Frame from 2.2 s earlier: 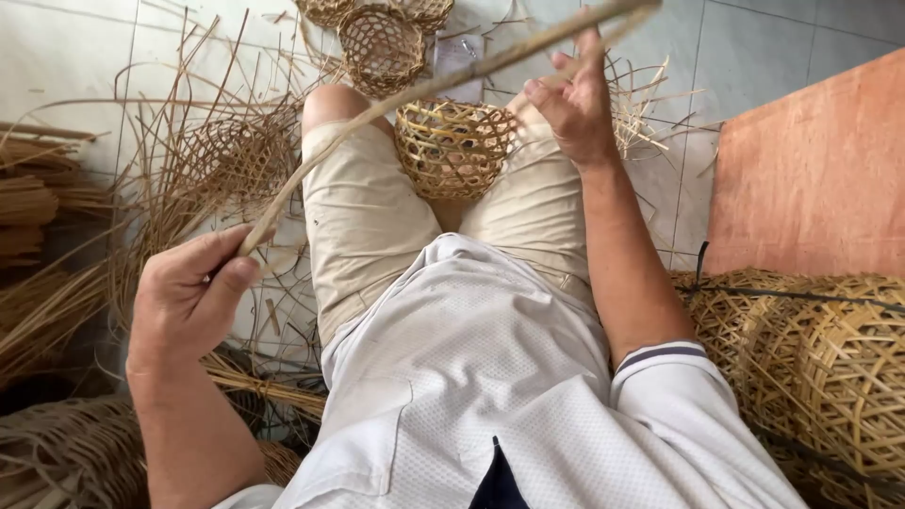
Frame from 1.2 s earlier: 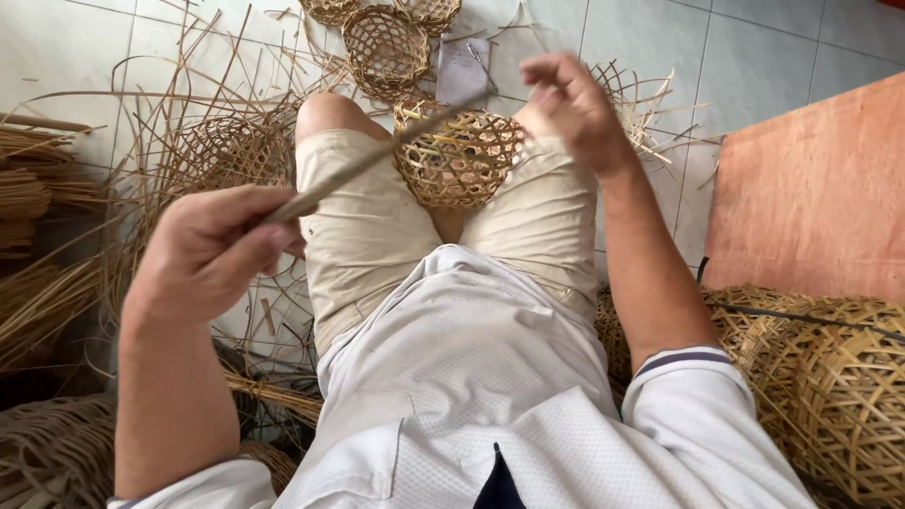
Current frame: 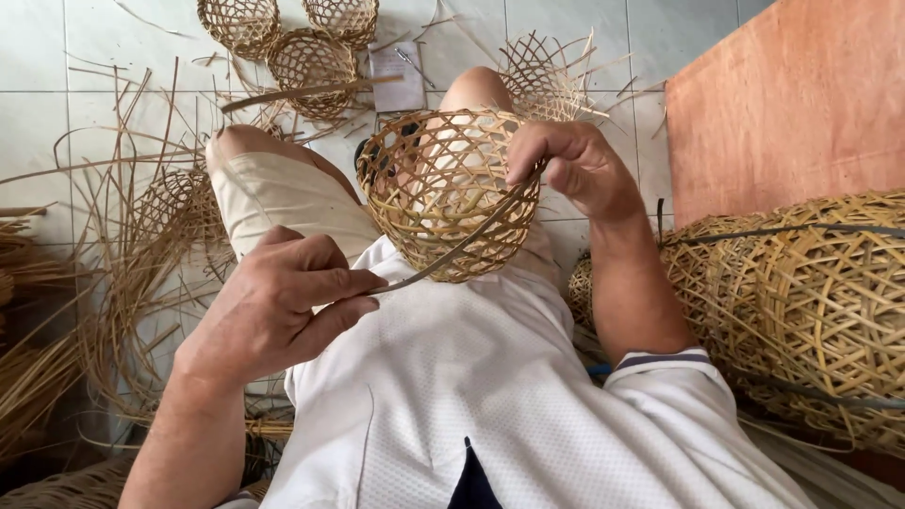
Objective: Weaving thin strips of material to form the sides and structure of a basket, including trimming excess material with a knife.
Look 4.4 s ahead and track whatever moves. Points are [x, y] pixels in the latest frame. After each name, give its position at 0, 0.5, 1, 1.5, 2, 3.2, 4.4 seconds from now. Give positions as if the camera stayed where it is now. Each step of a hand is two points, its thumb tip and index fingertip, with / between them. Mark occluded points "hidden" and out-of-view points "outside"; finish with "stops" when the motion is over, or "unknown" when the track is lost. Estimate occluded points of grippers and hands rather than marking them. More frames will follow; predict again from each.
small open-weave bamboo basket: [450, 194] [448, 198] [456, 192] [455, 189] [455, 186] [435, 169] [427, 170]
long flat bamboo strip: [396, 286] [390, 271] [400, 249] [374, 242] [383, 235] [351, 87] [339, 69]
left hand: [372, 309]/[381, 289] [380, 282]/[410, 261] [380, 253]/[432, 237] [374, 251]/[412, 191] [389, 238]/[383, 225] [356, 265]/[350, 258] [374, 276]/[374, 268]
right hand: [550, 177]/[517, 185] [585, 161]/[534, 166] [564, 183]/[549, 167] [557, 206]/[541, 184] [553, 205]/[543, 195] [394, 42]/[378, 34] [358, 27]/[418, 46]

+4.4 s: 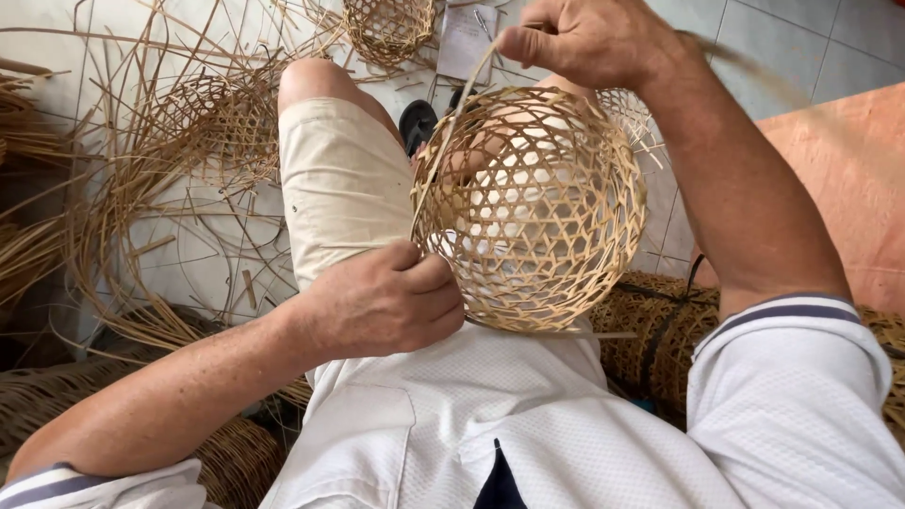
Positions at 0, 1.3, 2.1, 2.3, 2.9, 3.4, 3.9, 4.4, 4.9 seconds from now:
small open-weave bamboo basket: [529, 209] [538, 213] [545, 227] [544, 223] [523, 203] [496, 185] [489, 173] [489, 176] [500, 179]
long flat bamboo strip: [471, 82] [472, 102] [512, 103] [532, 100] [599, 107] [584, 123] [558, 97] [552, 100] [612, 135]
left hand: [444, 301]/[449, 294] [434, 269]/[444, 268] [443, 269]/[447, 267] [448, 260]/[450, 262] [433, 258]/[435, 260] [397, 292]/[455, 264] [419, 278]/[487, 257] [439, 279]/[512, 266] [439, 283]/[512, 266]
right hand: [504, 43]/[551, 71] [520, 35]/[500, 35] [541, 75]/[560, 105] [561, 86]/[560, 103] [628, 167]/[618, 113] [574, 131]/[553, 94] [550, 108]/[532, 76] [540, 111]/[524, 77] [661, 173]/[647, 143]

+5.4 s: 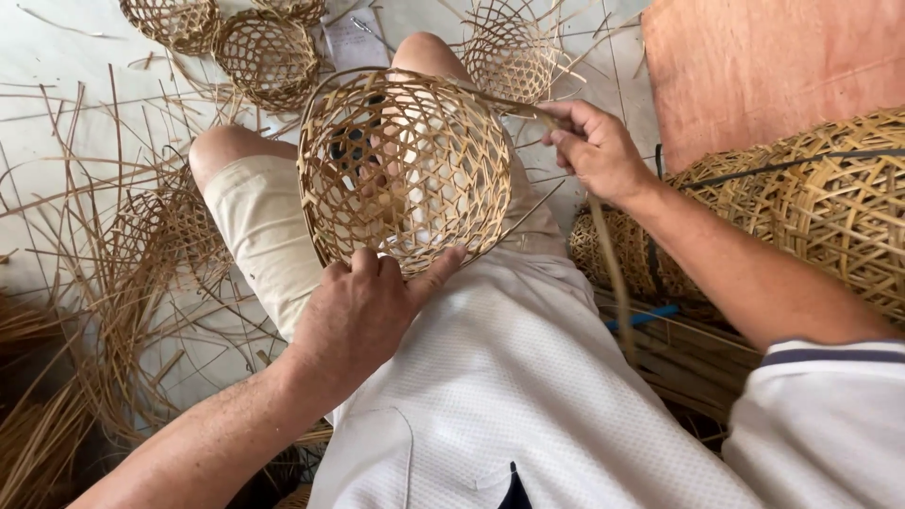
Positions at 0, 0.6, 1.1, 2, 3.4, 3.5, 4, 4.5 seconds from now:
small open-weave bamboo basket: [406, 173] [394, 154] [393, 139] [395, 133] [372, 136] [372, 133] [378, 111] [321, 79]
long flat bamboo strip: [488, 98] [509, 96] [500, 76] [490, 85] [465, 98] [463, 93] [467, 57] [372, 115]
left hand: [398, 292]/[454, 247] [386, 249]/[446, 202] [398, 208]/[450, 158] [389, 219]/[450, 174] [381, 224]/[432, 178] [383, 227]/[428, 182] [382, 236]/[436, 185] [284, 150]/[303, 110]
right hand: [553, 142]/[539, 111] [572, 134]/[546, 118] [549, 86]/[519, 81] [518, 114]/[513, 113] [493, 174]/[475, 114] [494, 173]/[476, 115] [482, 162]/[484, 103] outside/[458, 8]

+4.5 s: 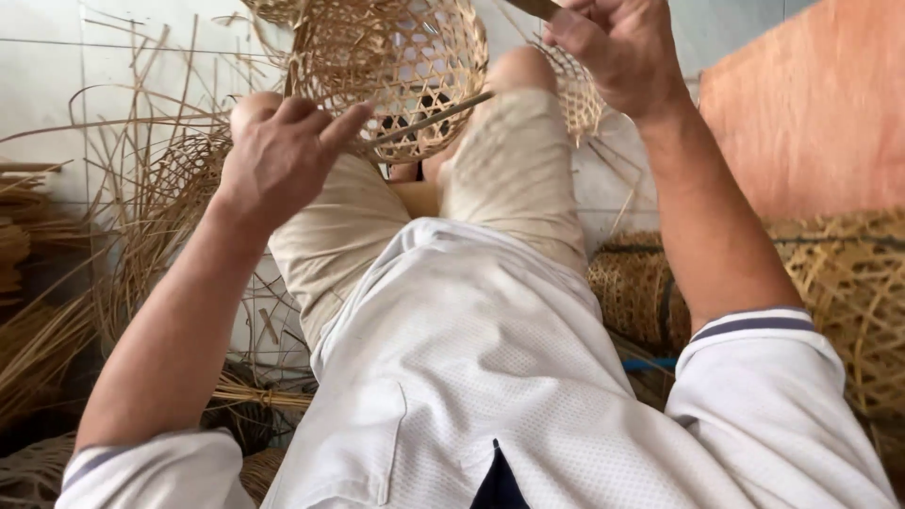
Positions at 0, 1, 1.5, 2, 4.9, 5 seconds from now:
small open-weave bamboo basket: [389, 73] [370, 135] stops
long flat bamboo strip: [431, 120] [389, 107] [405, 78] [439, 12] [194, 208] [220, 184]
left hand: [336, 134]/[364, 100] [353, 117]/[352, 97] [364, 129]/[363, 105] [427, 131]/[417, 37] unknown
right hand: [553, 27]/[545, 32] [410, 106]/[442, 85] [422, 77]/[437, 89] [445, 11]/outside [312, 171]/[283, 135] [315, 202]/[282, 146]

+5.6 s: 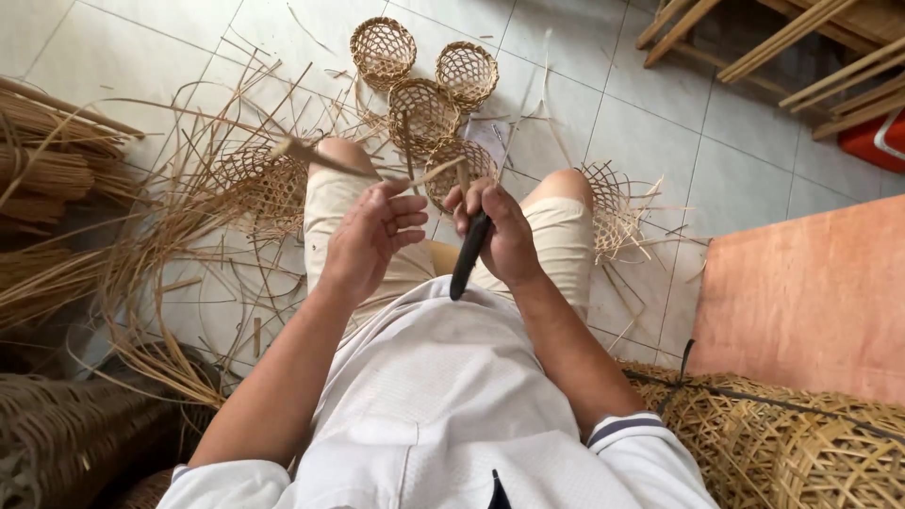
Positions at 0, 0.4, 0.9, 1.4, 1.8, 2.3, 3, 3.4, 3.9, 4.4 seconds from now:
long flat bamboo strip: [396, 184] [411, 280] [439, 312] [394, 227] [425, 263] [464, 286] [507, 265] [506, 253] [469, 270] [519, 242]
black-handled knife: [477, 226] [476, 194] [542, 182] [546, 267] [528, 268] [495, 253] [508, 209] [524, 198] [531, 212] [516, 181]
left hand: [381, 194]/[409, 183] [438, 210]/[461, 185] [465, 242]/[488, 257] [408, 159]/[456, 144] [453, 233]/[486, 166] [489, 277]/[506, 242] [538, 224]/[513, 245] [531, 225]/[508, 241] [492, 244]/[473, 255] [532, 233]/[531, 227]
right hand: [490, 188]/[469, 210] [476, 207]/[455, 224] [561, 189]/[517, 175] [567, 302]/[551, 291] [538, 292]/[543, 309] [508, 300]/[510, 288] [519, 215]/[531, 189] [543, 189]/[547, 192] [553, 213]/[553, 201] [523, 181]/[541, 187]

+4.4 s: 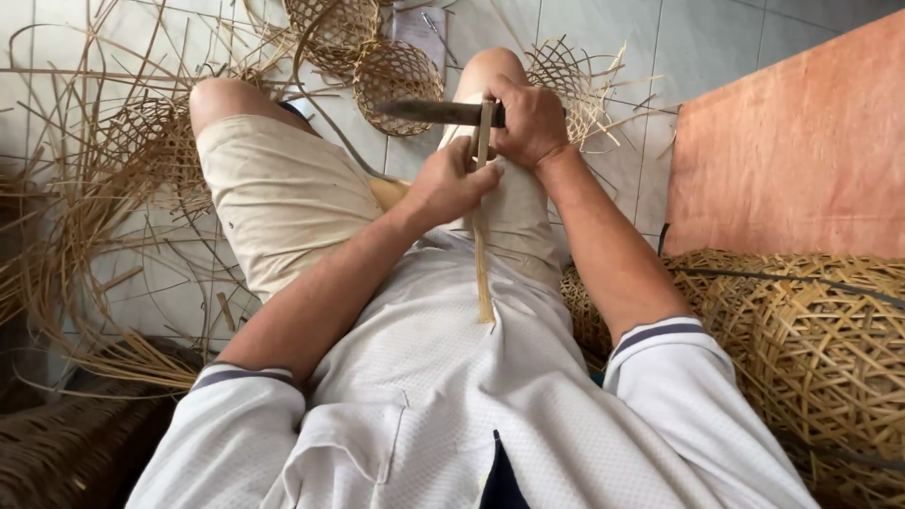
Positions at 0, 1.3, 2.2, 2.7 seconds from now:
long flat bamboo strip: [479, 184] [410, 89] [366, 108] hidden
black-handled knife: [467, 113] [480, 130] [439, 121] [429, 143]
left hand: [492, 172]/[490, 165] [423, 89]/[424, 77] [391, 123]/[399, 116] [401, 134]/[407, 114]
right hand: [474, 112]/[496, 116] [465, 170]/[464, 161] [453, 157]/[442, 126] [442, 170]/[446, 160]

